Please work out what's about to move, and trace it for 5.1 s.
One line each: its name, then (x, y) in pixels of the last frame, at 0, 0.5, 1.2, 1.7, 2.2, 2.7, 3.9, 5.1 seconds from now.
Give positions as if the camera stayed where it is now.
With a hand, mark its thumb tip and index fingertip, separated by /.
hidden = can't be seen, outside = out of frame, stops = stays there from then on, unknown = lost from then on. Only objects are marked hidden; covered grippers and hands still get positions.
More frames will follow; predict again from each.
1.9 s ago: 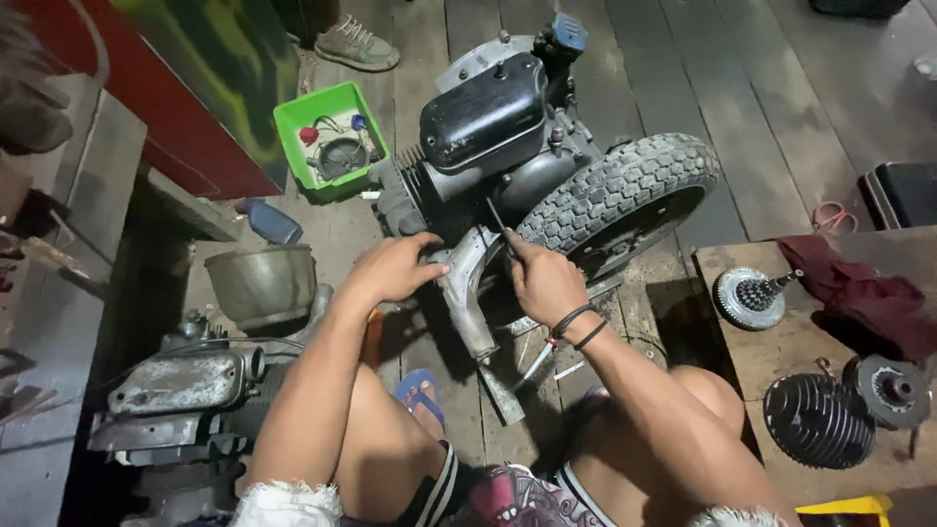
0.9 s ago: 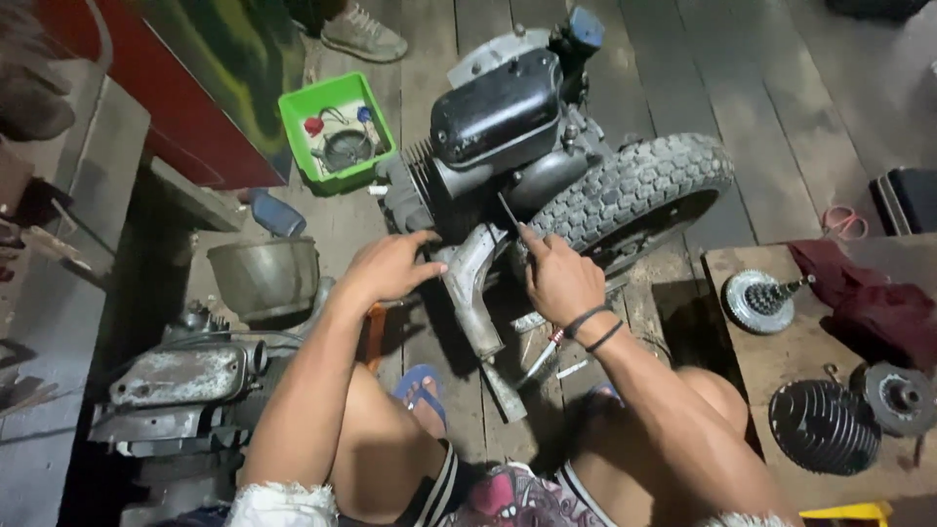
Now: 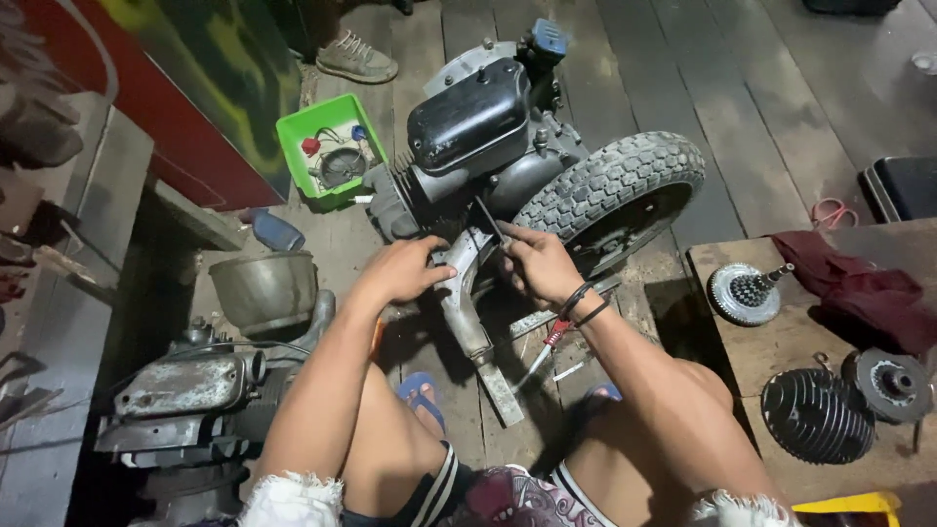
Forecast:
flat metal hand file: (492, 224) (490, 226) (492, 223) (493, 229) (496, 226) (496, 222) (515, 277) (609, 203)
left hand: (446, 273)/(439, 248) (450, 274)/(444, 249) (446, 272)/(440, 248) (446, 275)/(440, 249) (444, 272)/(437, 246) (442, 272)/(437, 246) (475, 256)/(475, 239) (501, 300)/(496, 292)
right hand: (512, 247)/(503, 231) (509, 253)/(499, 234) (512, 252)/(501, 230) (508, 255)/(499, 236) (516, 258)/(506, 238) (509, 258)/(504, 233) (547, 309)/(538, 290) (631, 256)/(629, 230)

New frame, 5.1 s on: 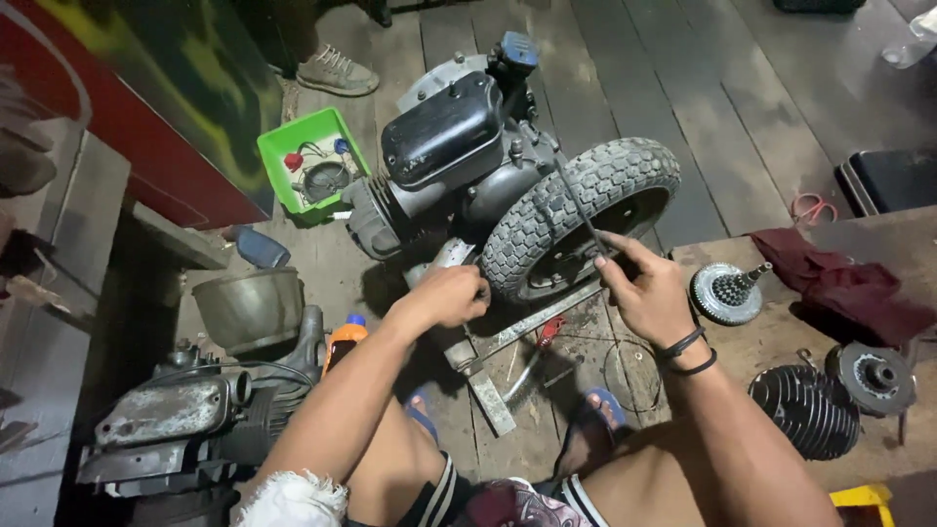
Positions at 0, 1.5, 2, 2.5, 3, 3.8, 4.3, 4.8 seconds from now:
flat metal hand file: (580, 211) (534, 123) stops
left hand: (481, 309)/(477, 301) (502, 277)/(494, 219) stops
right hand: (603, 263)/(600, 237) (562, 171)/(554, 149) (555, 169)/(545, 144) (561, 166)/(551, 142) stops

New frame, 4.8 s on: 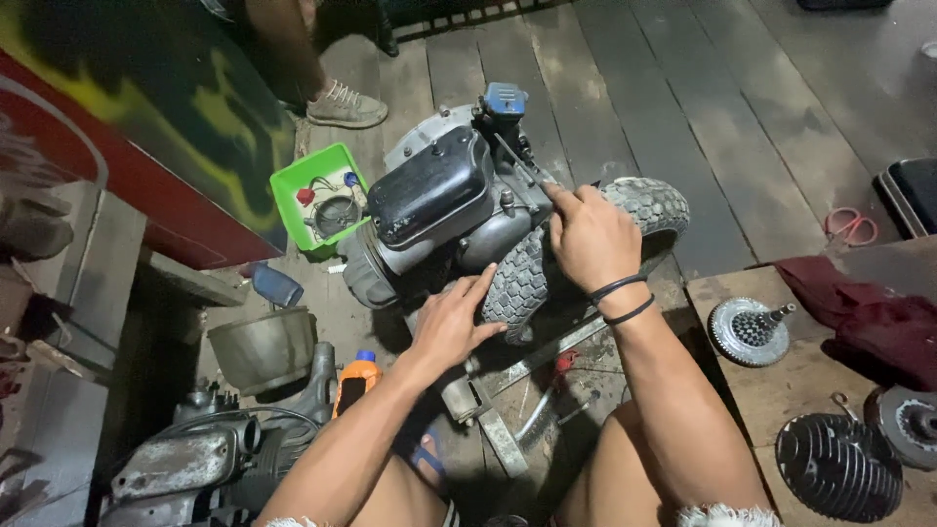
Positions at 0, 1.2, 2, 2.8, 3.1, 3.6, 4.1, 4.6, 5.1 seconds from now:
right hand: (561, 215)/(550, 193) (549, 223)/(538, 199) (546, 223)/(537, 199) (548, 222)/(538, 193) (549, 222)/(539, 195) (547, 226)/(541, 200) (545, 227)/(539, 199) (554, 224)/(546, 197) (546, 226)/(540, 206)

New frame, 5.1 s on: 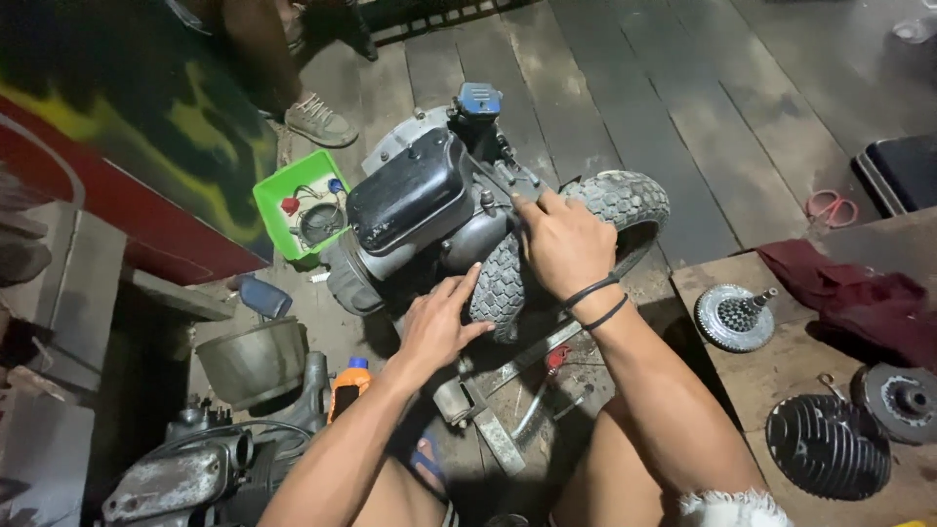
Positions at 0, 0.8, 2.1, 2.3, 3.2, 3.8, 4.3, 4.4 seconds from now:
flat metal hand file: (496, 181) (509, 170) (508, 172) (504, 176) (506, 174) (515, 173) stops
right hand: (527, 225)/(521, 205) (542, 227)/(534, 198) (541, 219)/(528, 196) (538, 221)/(527, 200) (540, 227)/(529, 197) (550, 222)/(538, 201) stops

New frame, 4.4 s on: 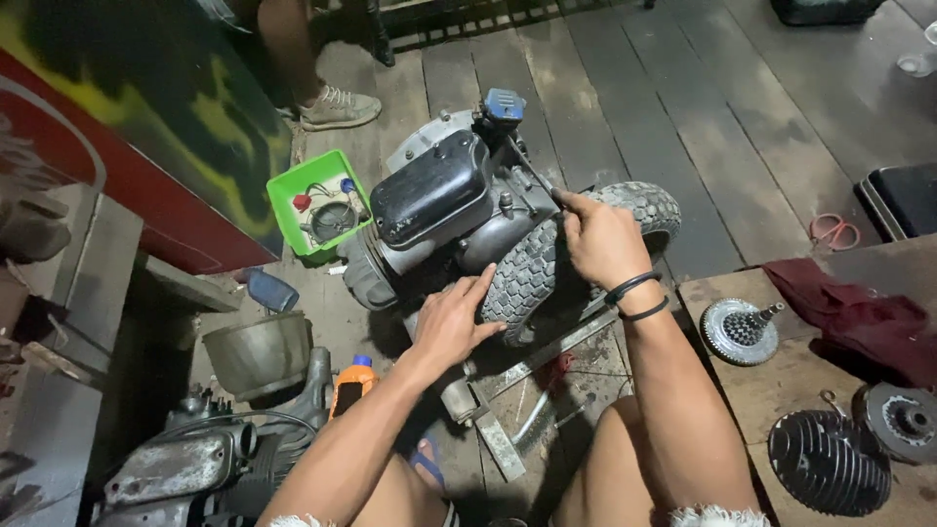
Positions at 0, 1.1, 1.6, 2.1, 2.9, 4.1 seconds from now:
flat metal hand file: (536, 173) (533, 177) (527, 175) (522, 180) (516, 173) (516, 181)
right hand: (572, 220)/(560, 201) (567, 216)/(556, 200) (560, 212)/(550, 199) (557, 215)/(545, 200) (546, 215)/(533, 195) (541, 207)/(536, 205)

